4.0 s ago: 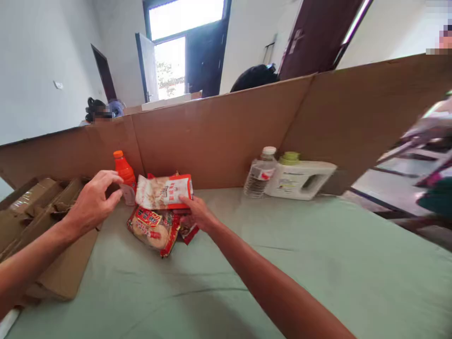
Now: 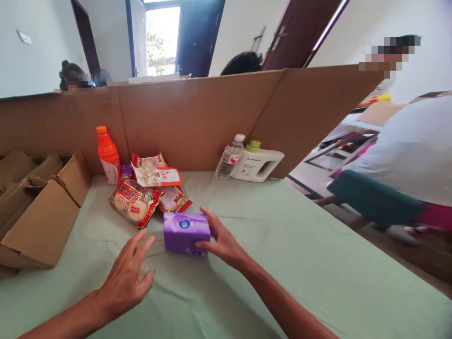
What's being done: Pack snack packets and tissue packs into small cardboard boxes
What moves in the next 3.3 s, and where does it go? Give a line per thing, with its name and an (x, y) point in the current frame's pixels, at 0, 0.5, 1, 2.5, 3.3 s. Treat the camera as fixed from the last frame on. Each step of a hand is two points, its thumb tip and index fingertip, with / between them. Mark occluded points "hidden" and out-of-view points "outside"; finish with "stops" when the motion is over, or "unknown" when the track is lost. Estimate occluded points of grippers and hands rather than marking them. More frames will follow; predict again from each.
small cardboard box: (41, 226) (28, 230) (62, 274) (184, 282) (155, 282)
left hand: (146, 272)/(156, 240) (35, 227)/(25, 203) outside/(22, 309) (129, 318)/(117, 242) (135, 330)/(116, 248)
right hand: (193, 243)/(197, 208) (201, 245)/(206, 218) (201, 257)/(206, 233) (207, 235)/(199, 208) unknown

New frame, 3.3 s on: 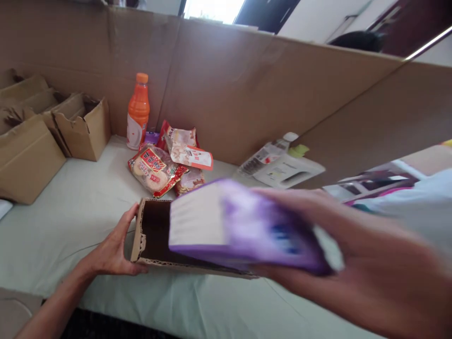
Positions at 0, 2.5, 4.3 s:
small cardboard box: (166, 240) (193, 234) (242, 244)
left hand: (147, 272)/(136, 203) (146, 239)/(143, 206) (223, 219)/(235, 216)

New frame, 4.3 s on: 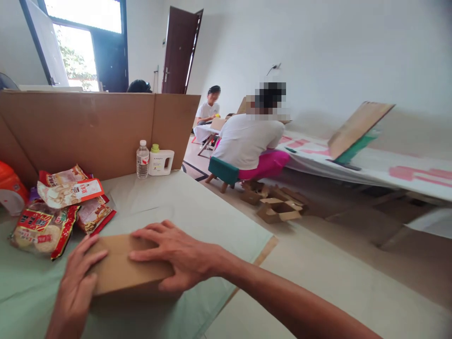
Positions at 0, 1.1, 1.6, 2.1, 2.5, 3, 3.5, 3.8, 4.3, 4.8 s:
white and red snack pouch: (71, 192) (71, 192) (71, 192) (71, 192) (71, 192) (71, 192) (71, 192) (76, 204) (111, 196) (140, 239)
small cardboard box: (131, 266) (189, 178) (189, 180) stops
small cardboard box: outside outside outside outside outside outside (83, 287) (91, 282) (85, 277) (71, 275)
left hand: (104, 257)/(117, 245) (148, 280)/(155, 269) (27, 327)/(31, 300) outside outside outside outside/(3, 322) outside/(18, 330) (51, 337)/(26, 325) (41, 334)/(21, 325)
right hand: (159, 292)/(128, 261) (187, 172)/(193, 164) unknown

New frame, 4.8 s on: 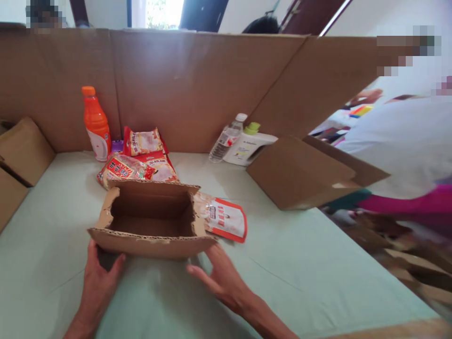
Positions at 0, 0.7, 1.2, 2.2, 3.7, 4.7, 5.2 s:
white and red snack pouch: (221, 218) (215, 214) (203, 235) (158, 314) (282, 130) (134, 205) (137, 206)
small cardboard box: (152, 221) (142, 208) (142, 208) (142, 208) (142, 208) (150, 214) (148, 213)
left hand: (121, 250)/(105, 237) (115, 247)/(90, 227) (129, 291)/(118, 262) (138, 293)/(141, 272) (101, 223)/(106, 197) (106, 222)/(109, 222) (107, 220)/(112, 220)
right hand: (192, 261)/(190, 237) (201, 198)/(199, 187) unknown

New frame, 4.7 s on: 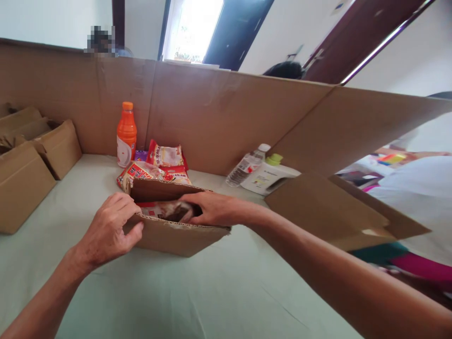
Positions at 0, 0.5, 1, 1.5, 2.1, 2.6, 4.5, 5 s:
white and red snack pouch: (161, 209) (161, 211) (160, 209) (171, 201) (171, 201) (171, 201) hidden hidden
small cardboard box: (175, 221) (174, 219) (174, 216) (169, 214) (173, 212) (177, 211) (392, 279) (365, 276)
left hand: (138, 220)/(141, 220) (140, 218)/(144, 218) (140, 217)/(146, 213) (138, 216)/(132, 190) (139, 210)/(132, 188) (143, 207)/(146, 176) unknown
right hand: (186, 222)/(175, 209) (190, 222)/(181, 214) (182, 216)/(176, 214) (214, 237)/(203, 205) (206, 231)/(202, 206) (205, 216)/(212, 183) (444, 300)/outside unknown

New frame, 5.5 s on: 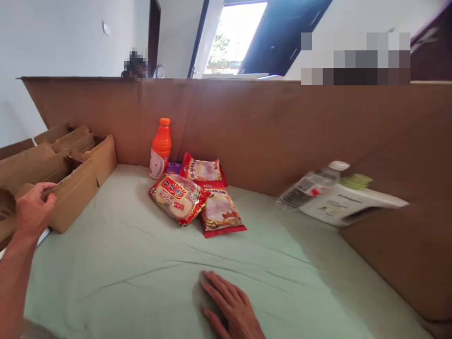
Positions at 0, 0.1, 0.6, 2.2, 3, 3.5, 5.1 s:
small cardboard box: (69, 193) (83, 201) (190, 254) (171, 258) (180, 283) (172, 276) (172, 261)
red rice cracker bag: (177, 199) (177, 199) (177, 199) (270, 123) (155, 253) (150, 243) (165, 256)
left hand: (52, 192)/(57, 186) (67, 209)/(75, 201) (128, 291)/(135, 265) (134, 259)/(136, 228) (139, 256)/(131, 237) (140, 256)/(125, 225) (129, 266)/(116, 232)
right hand: (207, 306)/(196, 283) (207, 306)/(198, 284) (218, 322)/(217, 286) (265, 157)/(275, 165) (185, 251)/(200, 262) (174, 258)/(169, 258) (200, 256)/(191, 264)

